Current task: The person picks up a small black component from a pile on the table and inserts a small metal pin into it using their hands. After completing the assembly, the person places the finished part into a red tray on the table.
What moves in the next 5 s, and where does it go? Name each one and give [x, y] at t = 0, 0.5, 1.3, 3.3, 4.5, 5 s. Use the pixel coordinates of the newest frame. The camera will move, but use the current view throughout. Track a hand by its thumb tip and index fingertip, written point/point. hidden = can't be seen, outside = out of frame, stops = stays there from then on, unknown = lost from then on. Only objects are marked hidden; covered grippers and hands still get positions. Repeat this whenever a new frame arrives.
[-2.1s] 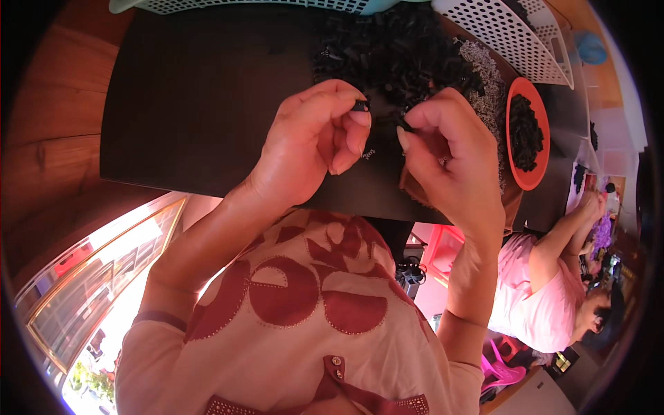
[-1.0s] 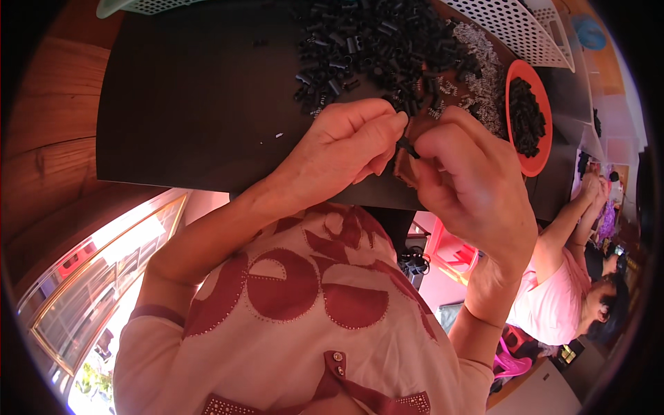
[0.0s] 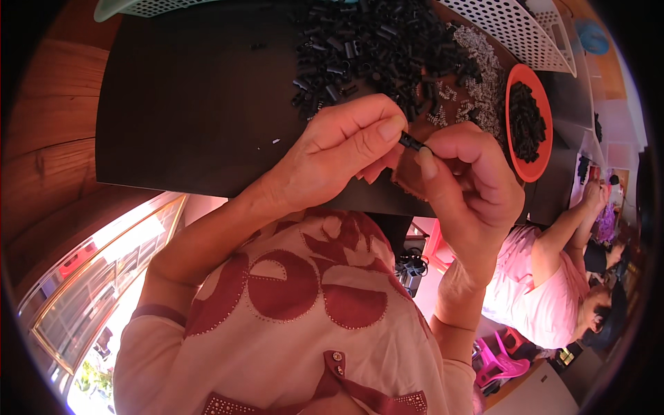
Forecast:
small black plastic housing: [406, 139] [408, 145] [405, 156] [416, 184] [406, 189] [404, 177]
small black plastic insert: [418, 146] [417, 153] [411, 161] [414, 195] [403, 199] [402, 187]
left hand: [396, 120]/[404, 143] [399, 128]/[407, 148] [400, 136]/[404, 158] [412, 150]/[400, 183] [405, 158]/[399, 179] [400, 147]/[400, 164]
right hand: [426, 156]/[437, 150] [421, 169]/[428, 163] [402, 169]/[420, 165] [396, 193]/[419, 167] [393, 195]/[411, 168] [399, 190]/[419, 170]

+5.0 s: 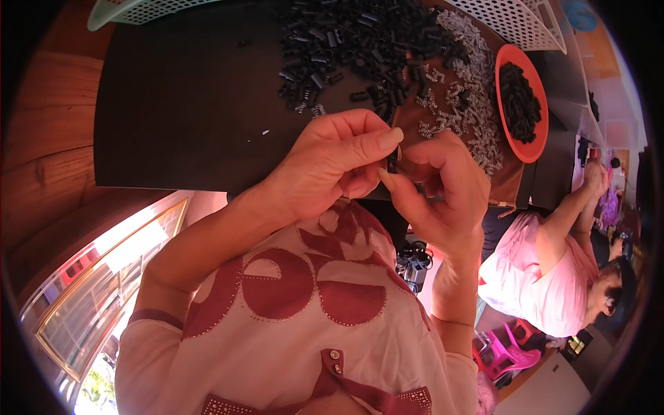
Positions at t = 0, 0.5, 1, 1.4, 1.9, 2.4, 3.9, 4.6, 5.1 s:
small black plastic housing: [393, 158] [397, 158] [396, 165] [395, 176] [403, 185] hidden hidden hidden hidden
small black plastic insert: [392, 168] [402, 169] [399, 175] [395, 184] [401, 194] hidden hidden hidden hidden
left hand: [386, 127]/[388, 145] [386, 131]/[389, 146] [391, 129]/[386, 155] [389, 137]/[387, 161] [397, 153]/[382, 177] [399, 147]/[388, 184] [410, 112]/[405, 160] [398, 129]/[397, 146] [395, 126]/[392, 145]
right hand: [390, 172]/[408, 149] [395, 169]/[408, 166] [391, 177]/[407, 173] [383, 182]/[400, 151] [383, 190]/[405, 171] [506, 116]/[515, 104] [412, 154]/[418, 133] [469, 105]/[466, 92] [456, 99]/[459, 94]

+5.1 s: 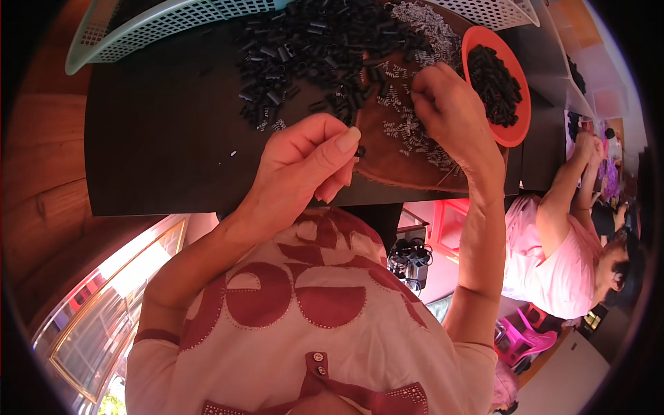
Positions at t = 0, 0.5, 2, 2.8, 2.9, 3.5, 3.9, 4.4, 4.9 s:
small black plastic housing: [359, 151] [366, 139] [360, 145] [324, 150] [323, 150] [342, 113] [353, 114] [353, 131] [359, 140]
small black plastic insert: hidden hidden hidden hidden hidden hidden [384, 103] [365, 133] [367, 144]
left hand: [349, 129]/[351, 148] [353, 117]/[359, 140] [341, 123]/[354, 142] [306, 130]/[320, 145] [306, 130]/[320, 145] [327, 90]/[342, 111] [336, 86]/[350, 107] [336, 109]/[350, 125] [347, 118]/[359, 138]
right hand: [422, 91]/[424, 85] [426, 84]/[427, 77] [369, 145]/[373, 131] [358, 89]/[355, 76] [357, 87]/[355, 75] [373, 95]/[369, 78] [391, 114]/[395, 96] [378, 143]/[380, 135] [379, 153]/[379, 146]

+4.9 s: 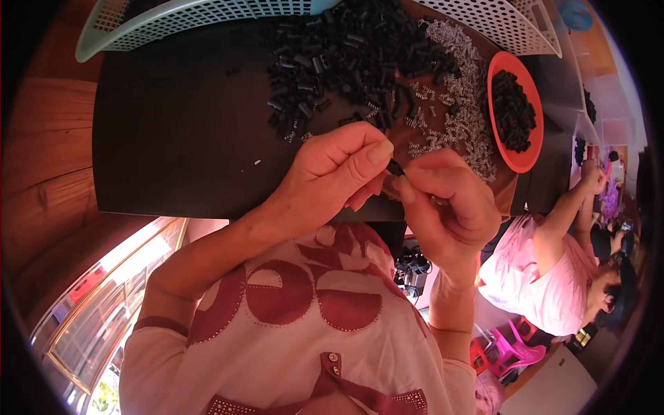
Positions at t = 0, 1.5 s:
small black plastic housing: [392, 166] [380, 184]
small black plastic insert: [399, 172] [380, 196]
left hand: [383, 145]/[390, 163] [373, 148]/[380, 177]
right hand: [409, 181]/[413, 177] [369, 202]/[380, 165]

